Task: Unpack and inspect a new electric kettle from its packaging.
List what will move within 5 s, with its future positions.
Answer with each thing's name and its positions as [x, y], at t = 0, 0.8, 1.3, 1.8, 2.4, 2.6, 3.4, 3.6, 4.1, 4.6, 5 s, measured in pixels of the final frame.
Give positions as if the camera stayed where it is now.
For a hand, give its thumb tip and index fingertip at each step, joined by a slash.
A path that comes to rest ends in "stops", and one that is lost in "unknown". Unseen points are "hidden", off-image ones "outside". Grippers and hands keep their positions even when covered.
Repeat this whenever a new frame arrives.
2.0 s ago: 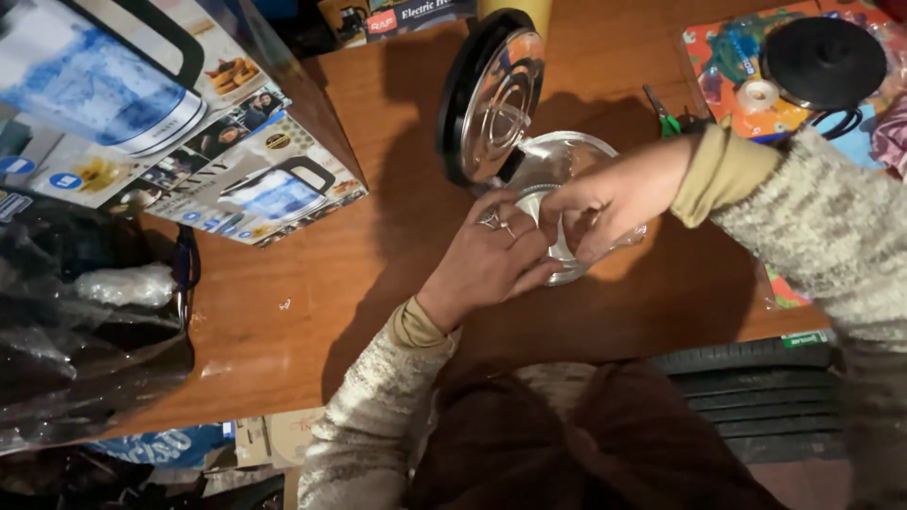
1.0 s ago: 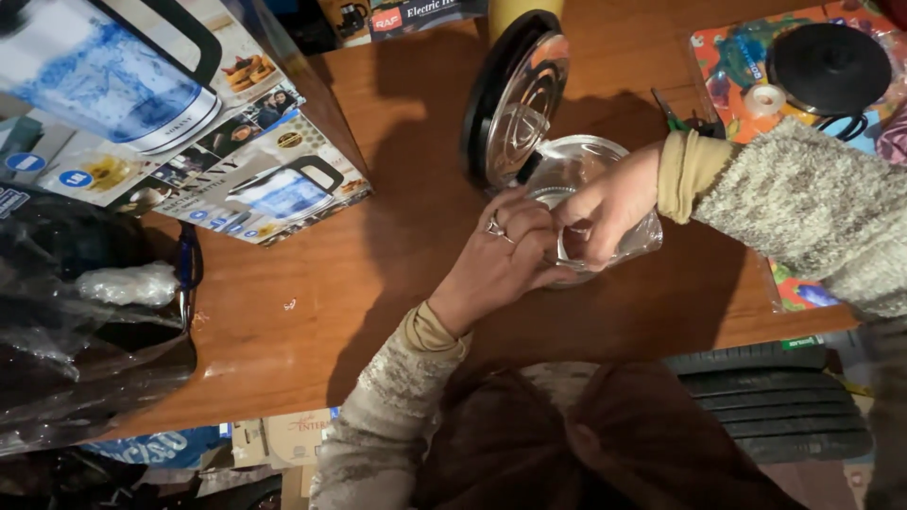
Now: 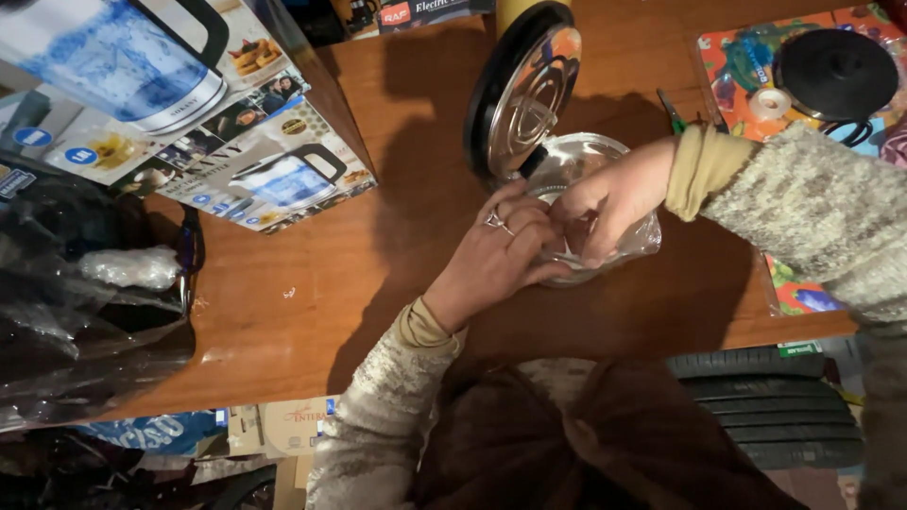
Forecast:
left hand: [569, 269]/[550, 238] [585, 262]/[572, 250] [557, 265]/[558, 244] [554, 264]/[548, 250] [556, 270]/[546, 259] [557, 271]/[544, 259] [559, 264]/[553, 257] [558, 260]/[555, 256] [561, 260]/[559, 256] [556, 267]/[554, 253] [542, 265]/[540, 251]
right hand: [596, 265]/[583, 256] [616, 258]/[582, 251] [606, 268]/[583, 249] [596, 252]/[574, 221] [588, 259]/[547, 233] [596, 266]/[548, 243] [593, 267]/[552, 219] [591, 268]/[557, 206] [597, 267]/[591, 204] [596, 269]/[589, 220] [608, 282]/[591, 258]

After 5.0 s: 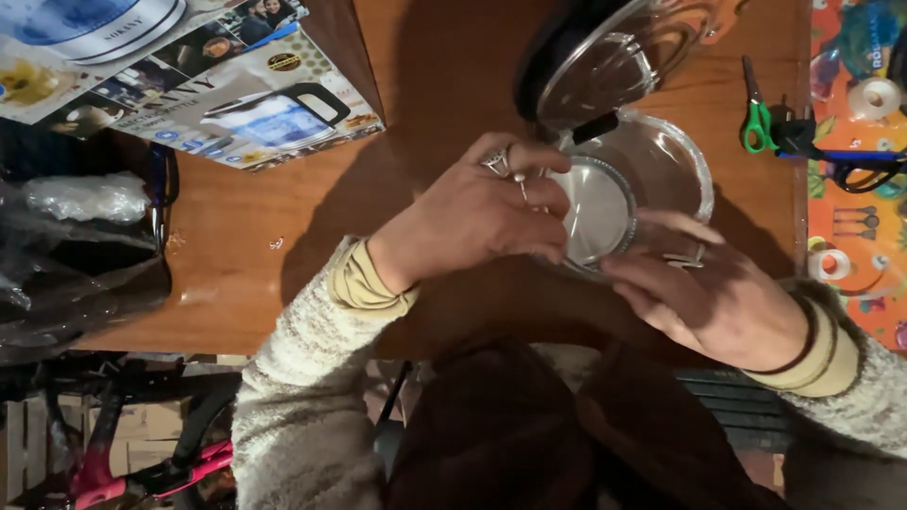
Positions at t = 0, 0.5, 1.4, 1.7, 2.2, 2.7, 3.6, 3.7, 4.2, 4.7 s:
glass electric kettle with black lid: [618, 170] [623, 163] [679, 82] [640, 158] [638, 152] [601, 178] [589, 175] [591, 180] [588, 190] [578, 187]
left hand: [552, 263]/[554, 246] [559, 249]/[552, 227] [605, 201]/[583, 152] [573, 248]/[561, 199] [606, 301]/[616, 235] [566, 281]/[541, 240] [538, 232]/[521, 166] [539, 238]/[520, 167] [538, 249]/[522, 164] [531, 141]/[526, 122]
right hand: [626, 290]/[613, 263] [650, 282]/[623, 243] [717, 229]/[698, 216] [695, 264]/[665, 249] [722, 230]/[748, 133] [737, 271]/[750, 169] [671, 234]/[662, 130] [666, 231]/[653, 122] [601, 270]/[624, 125] [634, 134]/[633, 121]

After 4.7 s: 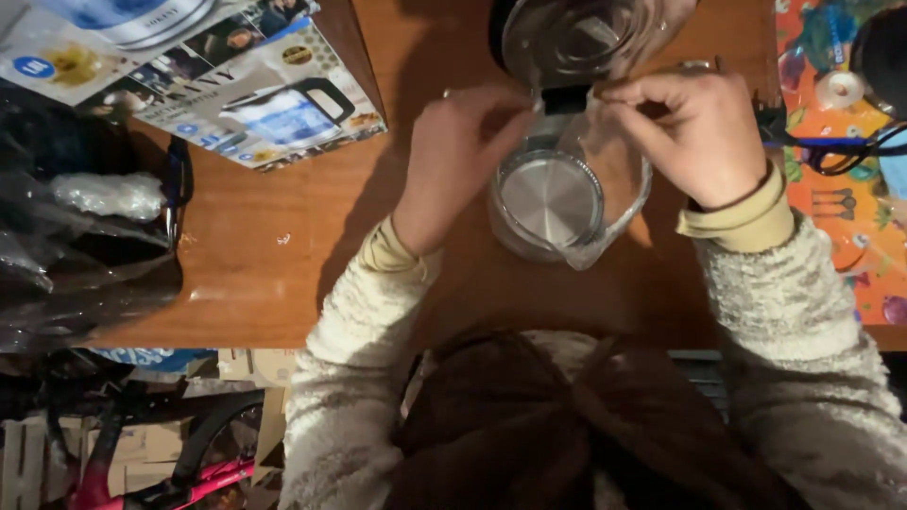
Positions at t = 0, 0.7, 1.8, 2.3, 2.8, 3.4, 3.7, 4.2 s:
glass electric kettle with black lid: [571, 159] [570, 157] [557, 162] [553, 131] [565, 149] [567, 149] stops
left hand: [526, 117]/[521, 102] [501, 119]/[505, 121] [520, 116]/[487, 111] [581, 244]/[543, 219] [561, 259]/[557, 234] [568, 256]/[562, 243] [578, 252]/[574, 236] [578, 258]/[570, 238]
right hand: [618, 108]/[617, 98] [602, 115]/[622, 106] [620, 125]/[640, 98] [584, 195]/[564, 168] [602, 233]/[560, 194] [615, 256]/[599, 228] [599, 258]/[590, 235] [596, 258]/[594, 240]

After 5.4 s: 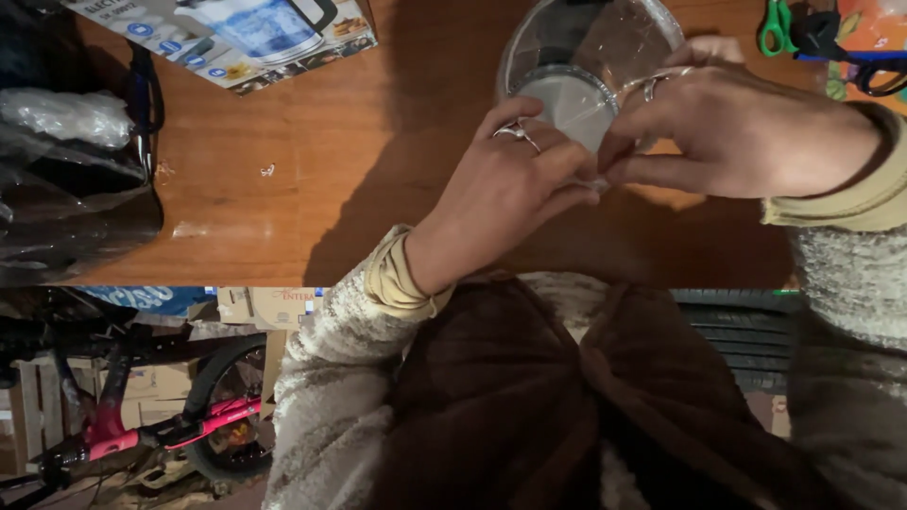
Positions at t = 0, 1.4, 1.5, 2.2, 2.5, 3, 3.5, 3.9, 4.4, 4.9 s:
glass electric kettle with black lid: [590, 64] [586, 67] [583, 66] [574, 53] [584, 60] [580, 57] [583, 48] [586, 55] [630, 83] [646, 96]
left hand: [593, 198]/[576, 173] [572, 201]/[589, 194] [567, 201]/[588, 192] [588, 193]/[588, 169] [540, 193]/[546, 171] [521, 171]/[514, 158] [512, 174]/[518, 144] [509, 178]/[509, 129] [604, 242]/[615, 194] [544, 169]/[570, 129]
right hand: [614, 185]/[617, 172] [629, 189]/[615, 176] [630, 188]/[615, 176] [631, 160]/[607, 140] [624, 170]/[592, 152] [585, 164]/[556, 130] [592, 176]/[559, 148] [613, 183]/[626, 142] [714, 130]/[724, 116] [749, 87]/[761, 23]

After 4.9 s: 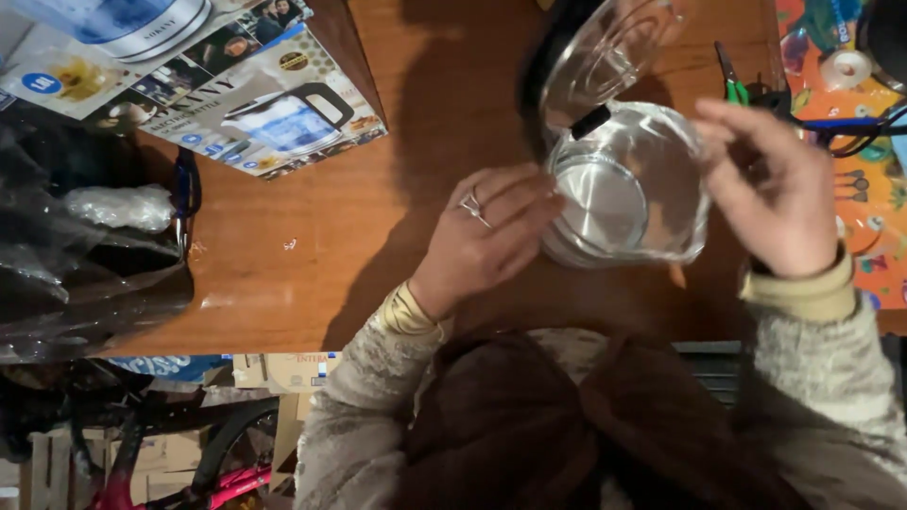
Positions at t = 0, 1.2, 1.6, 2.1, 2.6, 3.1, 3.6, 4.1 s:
glass electric kettle with black lid: [621, 167] [628, 145] [633, 126] [625, 122] [614, 120] [593, 108] [587, 116] [608, 95]
left hand: [539, 229]/[558, 196] [538, 166]/[527, 117] [544, 155]/[530, 103] [516, 143]/[521, 112] [508, 118]/[513, 89] [554, 197]/[530, 151] [564, 211]/[547, 172] [563, 213]/[551, 178]
right hand: [708, 157]/[711, 108] [631, 205]/[626, 180] [805, 160]/[867, 86] [691, 176]/[691, 99] [670, 179]/[686, 97] [697, 113]/[689, 85] [615, 163]/[687, 81] [685, 41]/outside

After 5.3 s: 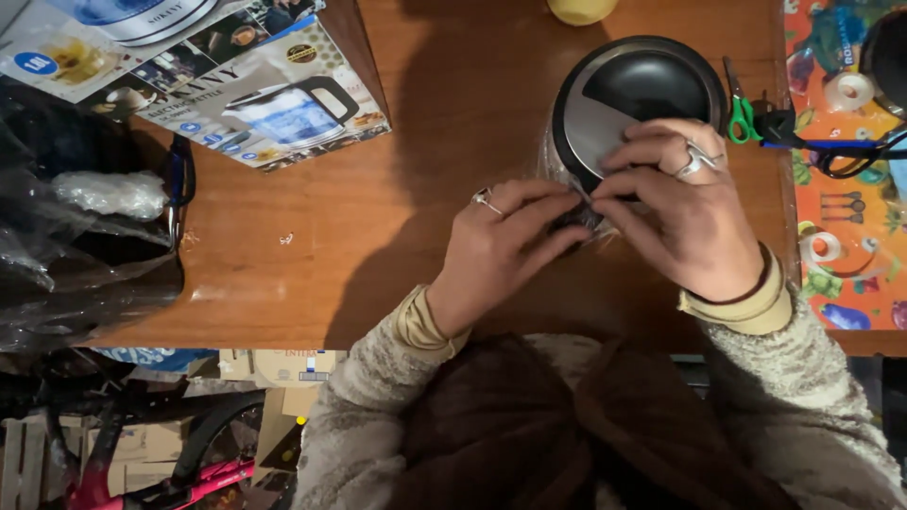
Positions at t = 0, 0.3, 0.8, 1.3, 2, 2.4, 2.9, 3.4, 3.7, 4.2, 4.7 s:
left hand: [582, 234]/[575, 198] [592, 224]/[579, 195] [588, 222]/[589, 195] [591, 208]/[586, 189] [581, 197]/[574, 175] [568, 205]/[586, 179] [583, 215]/[582, 201] [572, 211]/[589, 198] [576, 213]/[580, 200] [586, 215]/[593, 197] [594, 204]/[590, 194]
right hand: [602, 209]/[604, 193] [602, 208]/[609, 193] [600, 205]/[610, 193] [600, 198]/[613, 187] [626, 224]/[607, 206] [629, 218]/[626, 198] [620, 228]/[626, 220] [619, 215]/[622, 196] [614, 219]/[614, 201] [619, 211]/[624, 197] [625, 209]/[629, 196]

